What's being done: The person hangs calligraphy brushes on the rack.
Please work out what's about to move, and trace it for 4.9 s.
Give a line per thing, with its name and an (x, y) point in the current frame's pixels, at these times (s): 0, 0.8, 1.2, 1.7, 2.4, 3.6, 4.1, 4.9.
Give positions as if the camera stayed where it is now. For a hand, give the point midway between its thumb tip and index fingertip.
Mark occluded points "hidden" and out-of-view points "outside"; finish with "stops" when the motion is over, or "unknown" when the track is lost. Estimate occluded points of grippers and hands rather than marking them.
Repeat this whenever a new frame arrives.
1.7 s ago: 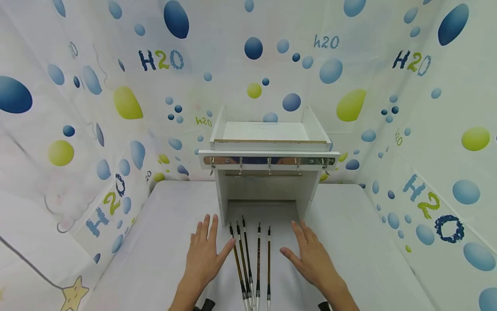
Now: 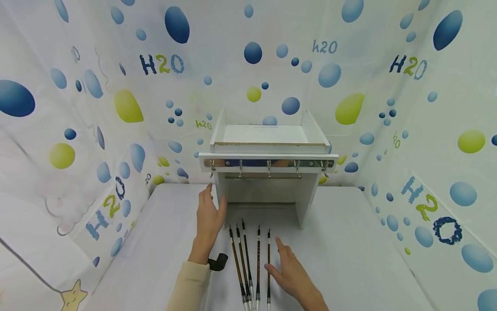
thin brown calligraphy brush: (269, 269) (269, 269) (269, 269) (269, 269) (268, 266) (284, 241) (296, 231) (315, 218)
left hand: (211, 191) (213, 177) stops
right hand: (265, 250) (264, 263) (261, 269) (261, 269) (262, 269) (279, 248) (289, 242) (307, 228)

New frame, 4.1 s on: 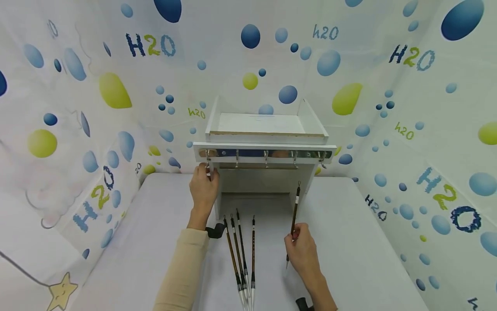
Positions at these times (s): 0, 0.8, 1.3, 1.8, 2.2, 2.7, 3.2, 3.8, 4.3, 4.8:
thin brown calligraphy brush: (294, 223) (313, 210) (314, 205) (314, 205) (313, 204) (313, 203) (313, 198) (313, 194) stops
right hand: (285, 232) (303, 219) (305, 215) (305, 215) (305, 214) (304, 214) (304, 208) (304, 203) (304, 202) (305, 199)

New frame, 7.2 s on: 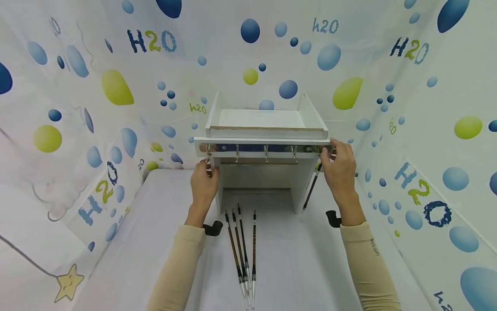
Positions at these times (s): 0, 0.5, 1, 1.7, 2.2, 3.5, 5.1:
light brown calligraphy brush: (235, 257) (235, 257) (235, 257) (235, 257) (236, 258) (237, 242) (269, 208)
left hand: (207, 164) (210, 194) (220, 225) (224, 234) (226, 235) (232, 217) (275, 193)

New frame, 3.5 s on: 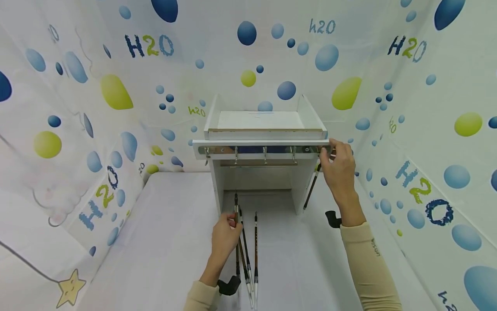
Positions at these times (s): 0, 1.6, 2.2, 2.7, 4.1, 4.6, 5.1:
light brown calligraphy brush: (237, 244) (268, 209) (271, 208) (279, 207) (288, 194) stops
left hand: (232, 220) (274, 194) (275, 192) (278, 197) (284, 190) (268, 189) (241, 202)

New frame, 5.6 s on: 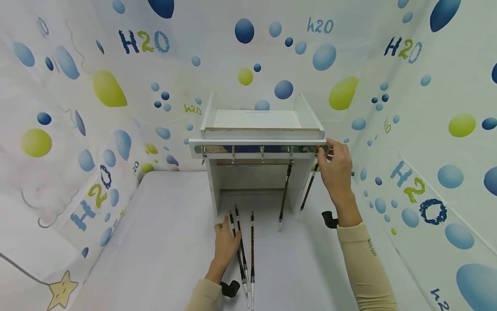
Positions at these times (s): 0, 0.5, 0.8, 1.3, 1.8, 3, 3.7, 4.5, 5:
dark brown calligraphy brush: (240, 257) (240, 257) (240, 257) (239, 258) (239, 257) (237, 241) (247, 225) (260, 218) (261, 216)
left hand: (228, 223) (228, 228) (228, 230) (227, 231) (226, 232) (229, 212) (241, 200) (255, 194) (257, 193)

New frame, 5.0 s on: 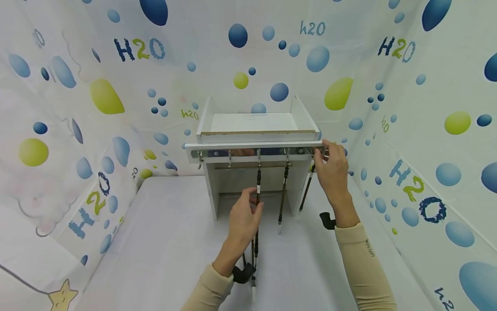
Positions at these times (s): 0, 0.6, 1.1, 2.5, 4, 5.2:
dark brown calligraphy brush: (257, 219) (258, 213) (258, 205) (259, 195) stops
left hand: (254, 196) (254, 193) (254, 192) (256, 193) (232, 226) (233, 236)

